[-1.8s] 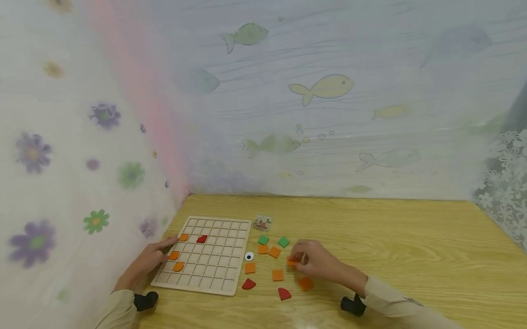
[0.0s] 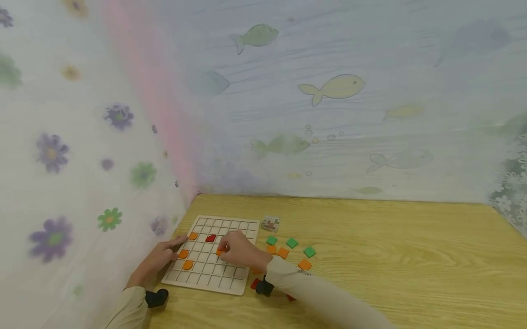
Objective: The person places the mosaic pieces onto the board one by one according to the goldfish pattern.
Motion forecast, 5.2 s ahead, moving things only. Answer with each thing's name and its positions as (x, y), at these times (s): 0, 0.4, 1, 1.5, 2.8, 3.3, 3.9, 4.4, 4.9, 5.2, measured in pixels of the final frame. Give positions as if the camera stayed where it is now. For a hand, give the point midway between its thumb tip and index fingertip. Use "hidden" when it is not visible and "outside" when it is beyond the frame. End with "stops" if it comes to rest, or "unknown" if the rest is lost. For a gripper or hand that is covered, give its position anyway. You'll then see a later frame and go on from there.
orange square tile: (221, 252) (212, 250) (205, 248) stops
white round eye tile: (257, 256) (257, 256) (257, 256) hidden (257, 256) (265, 260) (266, 264) (265, 265) (254, 261) (243, 261)
right hand: (218, 254) (209, 251) (205, 249) (207, 248) (252, 258) (258, 262) (260, 265) (260, 267) (250, 263) (239, 261)

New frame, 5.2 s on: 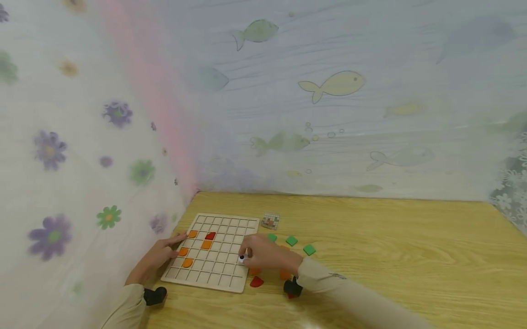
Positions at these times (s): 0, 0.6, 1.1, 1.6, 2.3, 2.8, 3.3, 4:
white round eye tile: (243, 259) (225, 256) (209, 256) (202, 253) stops
right hand: (238, 259) (219, 257) (205, 258) (200, 256) (198, 253) (214, 248) (236, 265) (255, 286)

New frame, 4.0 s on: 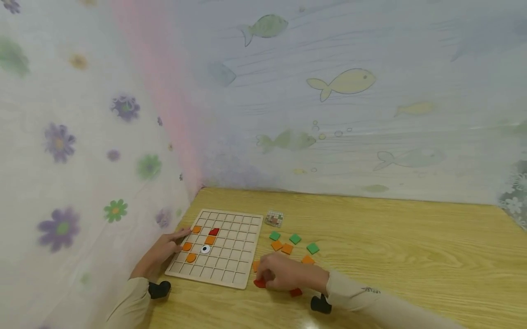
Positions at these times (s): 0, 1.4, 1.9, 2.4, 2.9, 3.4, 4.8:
red quarter-circle tile: (260, 283) (259, 287) (253, 284) (236, 274) (220, 265) (204, 261) (201, 260)
right hand: (259, 283) (256, 290) (249, 286) (234, 276) (217, 267) (202, 263) (202, 263)

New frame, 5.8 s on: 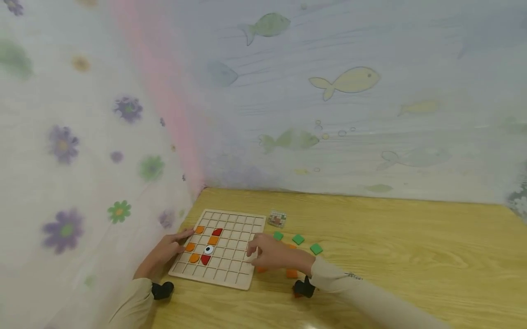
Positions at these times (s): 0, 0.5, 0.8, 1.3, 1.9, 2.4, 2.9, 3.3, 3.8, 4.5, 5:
orange square tile: (321, 283) (321, 283) (321, 283) (321, 283) (320, 287) (319, 288) (312, 283) (295, 279) (272, 269) (239, 261) (220, 259)
right hand: (248, 260) (275, 263) (287, 267) (301, 276) (316, 289) (316, 289) (311, 285) (293, 280) (270, 270) (238, 265) (218, 262)

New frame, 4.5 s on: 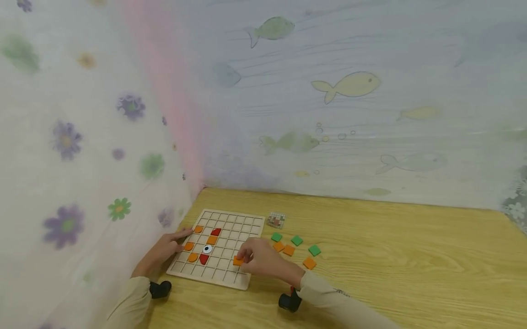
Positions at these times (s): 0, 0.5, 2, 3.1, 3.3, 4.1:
orange square tile: (238, 261) (218, 259) (213, 261) stops
right hand: (237, 264) (217, 262) (233, 260) (306, 264) (307, 268) (304, 270)

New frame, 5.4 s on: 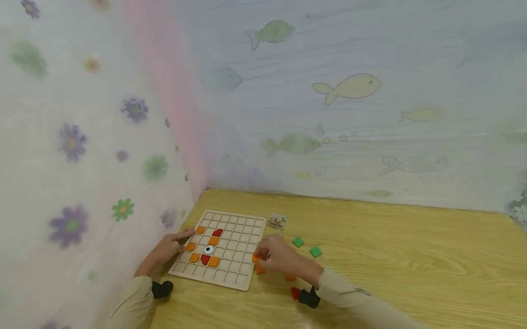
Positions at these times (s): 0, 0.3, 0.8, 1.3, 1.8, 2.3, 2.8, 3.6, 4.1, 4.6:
orange square tile: (257, 259) (246, 259) (234, 260) (223, 262) stops
right hand: (254, 259) (243, 260) (232, 261) (222, 263) (222, 265) (222, 266) (231, 265) (275, 271) (287, 279) (288, 279)

